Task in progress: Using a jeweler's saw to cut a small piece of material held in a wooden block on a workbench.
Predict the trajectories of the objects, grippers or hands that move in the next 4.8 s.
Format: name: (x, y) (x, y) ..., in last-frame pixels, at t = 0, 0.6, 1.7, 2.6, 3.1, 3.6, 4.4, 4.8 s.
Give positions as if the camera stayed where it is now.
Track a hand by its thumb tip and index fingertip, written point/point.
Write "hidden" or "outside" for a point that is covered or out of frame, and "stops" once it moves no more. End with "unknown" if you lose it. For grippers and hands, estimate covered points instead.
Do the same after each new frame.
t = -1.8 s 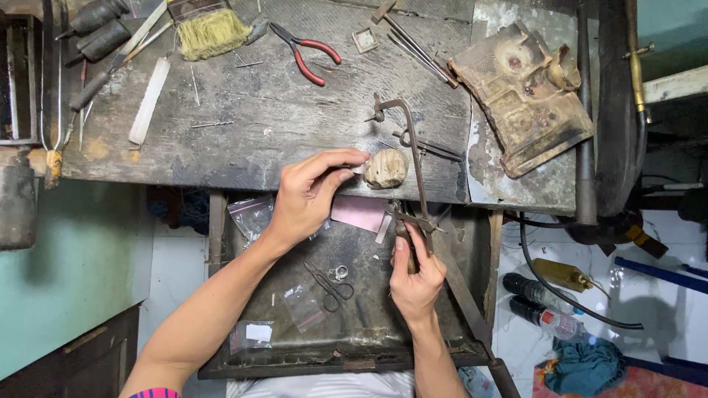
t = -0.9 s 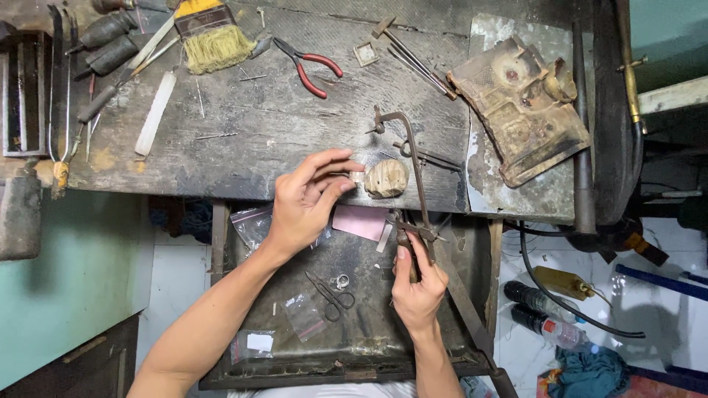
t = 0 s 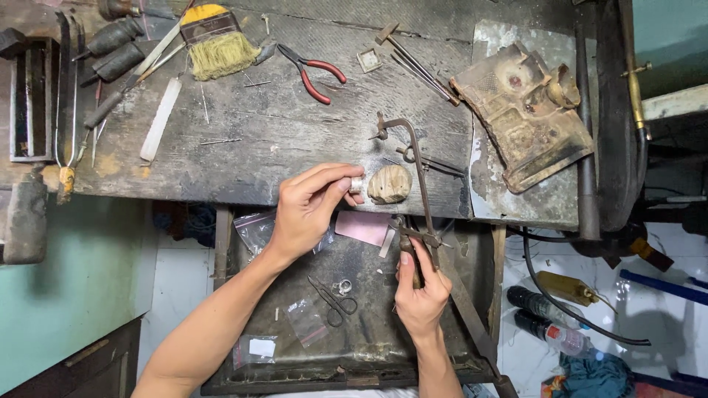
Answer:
left hand: (347, 181)/(360, 174) (361, 193)/(361, 172) (359, 195)/(353, 152) (361, 198)/(354, 156) (363, 197)/(357, 157) (361, 196)/(357, 159) (355, 191)/(356, 164) (359, 195)/(356, 173)

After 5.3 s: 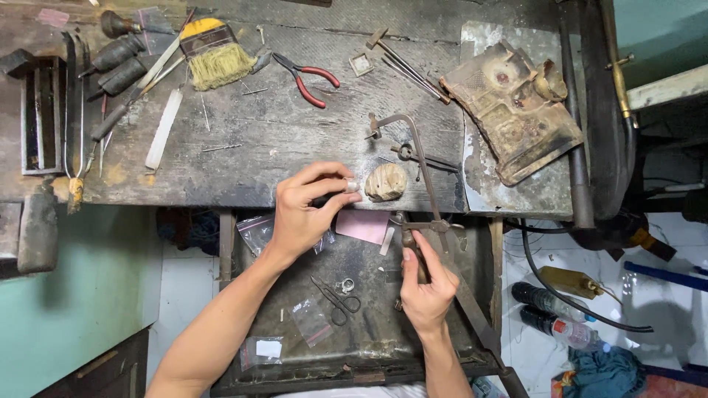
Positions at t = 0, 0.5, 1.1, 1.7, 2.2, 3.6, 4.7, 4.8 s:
jeweler's saw: (435, 207) (471, 193) stops
silver ring: (352, 185) (354, 186) (356, 189) (359, 188) (363, 182) (376, 186) (332, 175) (332, 175)
red-handled needle file: hidden (415, 261) (415, 261) (415, 261) (421, 269) (413, 218) (407, 171) (411, 171)
left hand: (358, 191)/(353, 191) (356, 195)/(352, 196) (359, 195)/(354, 198) (363, 197)/(347, 196) (362, 189)/(362, 185) (375, 195)/(376, 189) (351, 254)/(349, 256) (354, 271)/(348, 275)
right hand: (409, 252)/(417, 236) (511, 221)/(527, 211) (498, 217)/(525, 207) (414, 282)/(425, 261) (417, 290)/(419, 269) (412, 248)/(416, 239) (421, 188)/(416, 183) (424, 192)/(422, 185)

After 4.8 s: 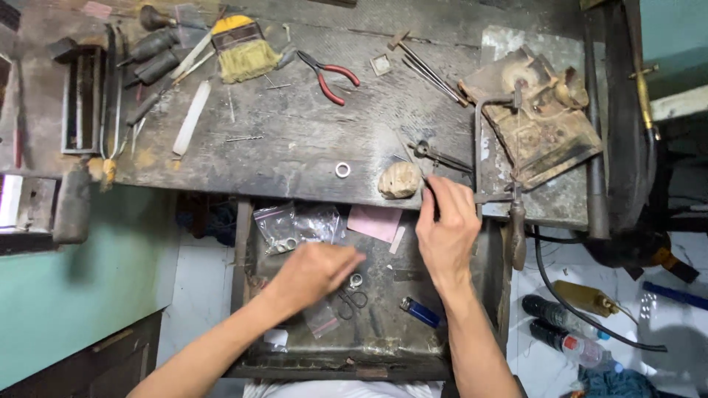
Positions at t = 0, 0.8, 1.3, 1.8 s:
dark gray cylindrical tool with pointed tip: (153, 45) (153, 45) (136, 37) (352, 244)
left hand: (355, 263)/(349, 267) (226, 114)/(219, 96) (126, 47)/(126, 33) (333, 248)/(357, 239)
right hand: (428, 188)/(426, 181) (399, 266)/(387, 258) (399, 280)/(388, 274) (395, 293)/(411, 257)

